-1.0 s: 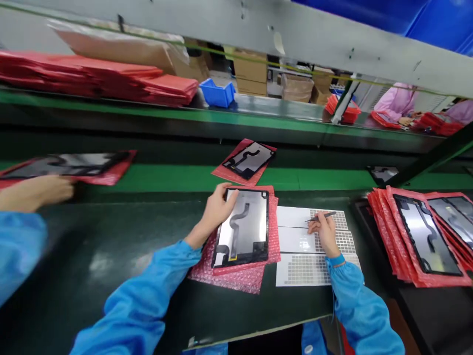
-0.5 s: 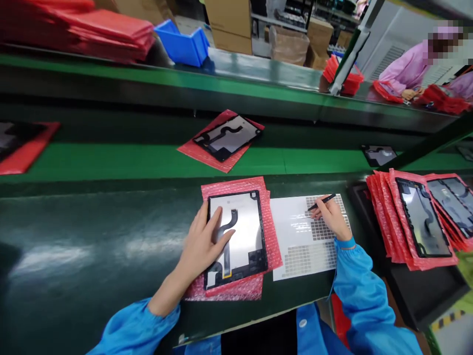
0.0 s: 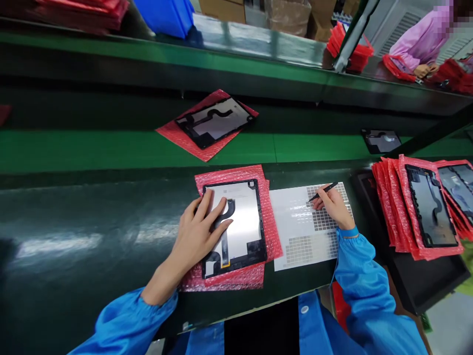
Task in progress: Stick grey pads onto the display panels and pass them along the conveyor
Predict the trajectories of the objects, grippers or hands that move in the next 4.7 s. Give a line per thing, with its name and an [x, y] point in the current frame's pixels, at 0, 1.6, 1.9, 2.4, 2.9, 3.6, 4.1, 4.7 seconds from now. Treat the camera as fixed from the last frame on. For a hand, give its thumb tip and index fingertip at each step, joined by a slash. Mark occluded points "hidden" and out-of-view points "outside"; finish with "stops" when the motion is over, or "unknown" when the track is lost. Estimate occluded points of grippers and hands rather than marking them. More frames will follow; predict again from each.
display panel with flex cable: [233, 227] hidden [228, 234] [258, 229] [254, 223] stops
red bubble-wrap sleeve: [238, 225] hidden [234, 243] [261, 224] [257, 217] stops
black tweezers: [323, 191] [335, 194] [337, 227] [326, 192] [321, 191] [295, 193] [294, 195] [298, 191]
right hand: [316, 187]/[317, 194] [335, 189]/[331, 195] [337, 223]/[332, 226] [321, 191]/[320, 195] [313, 190]/[314, 195] [290, 191]/[293, 197] [287, 194]/[289, 200] [294, 190]/[295, 196]

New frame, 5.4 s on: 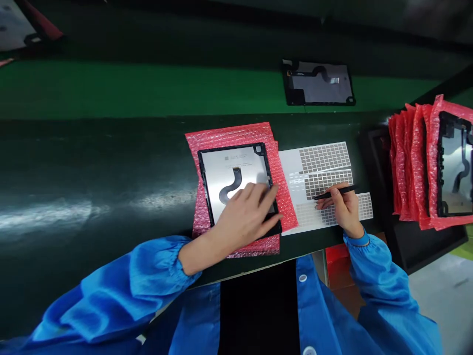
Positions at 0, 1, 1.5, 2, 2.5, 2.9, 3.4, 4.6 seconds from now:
black tweezers: [334, 193] [314, 221] [314, 219] [316, 218] [315, 216] [288, 183] [220, 155] [269, 167]
left hand: [279, 216]/[278, 189] [283, 245]/[289, 231] [284, 247]/[288, 232] [283, 249]/[290, 229] [283, 250]/[289, 230] [255, 241]/[252, 227] [241, 222]/[245, 191] [197, 197]/[205, 198]
right hand: [331, 189]/[328, 192] [304, 221]/[303, 225] [305, 218]/[304, 226] [306, 218]/[305, 225] [307, 214]/[307, 221] [279, 179]/[281, 188] [205, 155]/[217, 165] [261, 162]/[263, 170]

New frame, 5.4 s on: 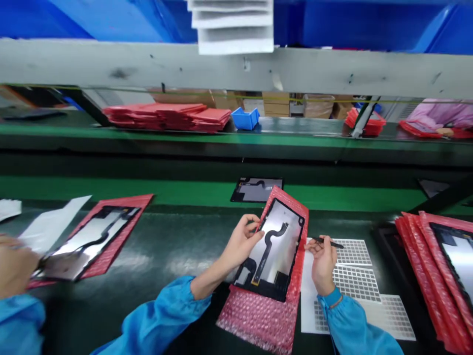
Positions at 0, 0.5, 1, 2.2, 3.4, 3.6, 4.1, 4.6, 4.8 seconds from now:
display panel with flex cable: [272, 248] [307, 174] [254, 193] stops
red bubble-wrap sleeve: [275, 248] [310, 177] [264, 185] stops
black tweezers: [327, 243] [331, 240] [331, 239] [339, 249] [317, 244] [315, 251] [315, 254] [319, 252] [339, 269]
display panel with flex cable: [256, 190] [256, 190] [245, 188] [273, 267] stops
left hand: [268, 230]/[258, 223] [295, 166]/[293, 165] [231, 182]/[226, 183] outside [293, 294]/[294, 272] [293, 311]/[296, 274] [292, 307]/[295, 271] [296, 307]/[296, 267] [298, 305]/[295, 263]
right hand: [326, 235]/[320, 238] [330, 233]/[322, 236] [330, 232]/[323, 234] [333, 243]/[333, 249] [310, 239]/[311, 248] [309, 245]/[310, 254] [307, 249]/[309, 257] [314, 247]/[314, 255] [330, 264]/[329, 270]

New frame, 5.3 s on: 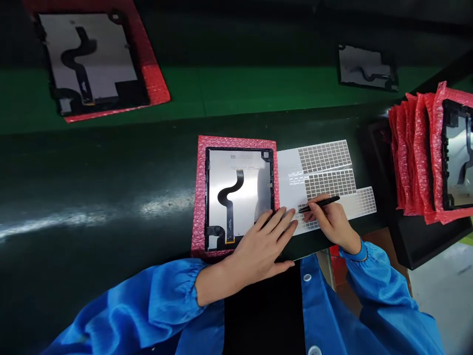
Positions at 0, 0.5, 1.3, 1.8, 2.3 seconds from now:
black tweezers: [319, 204] [321, 200] [318, 197] [244, 166] [230, 160]
left hand: [297, 263]/[297, 223] [294, 263]/[298, 223] [279, 257]/[287, 222] [257, 237]/[249, 204] [252, 226]/[246, 193]
right hand: [310, 204]/[306, 211] [312, 199]/[310, 204] [311, 194]/[312, 203] [229, 159]/[243, 169] [215, 158]/[225, 166]

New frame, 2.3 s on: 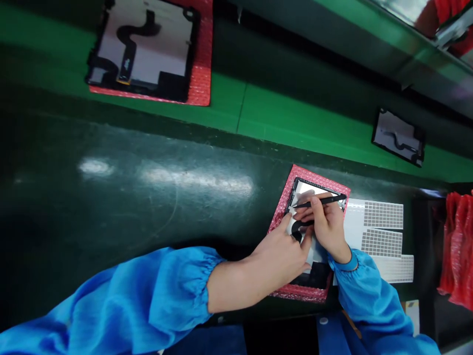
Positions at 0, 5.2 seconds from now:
black tweezers: [319, 201] [381, 265]
right hand: [310, 197]/[305, 201] [334, 267]/[337, 266]

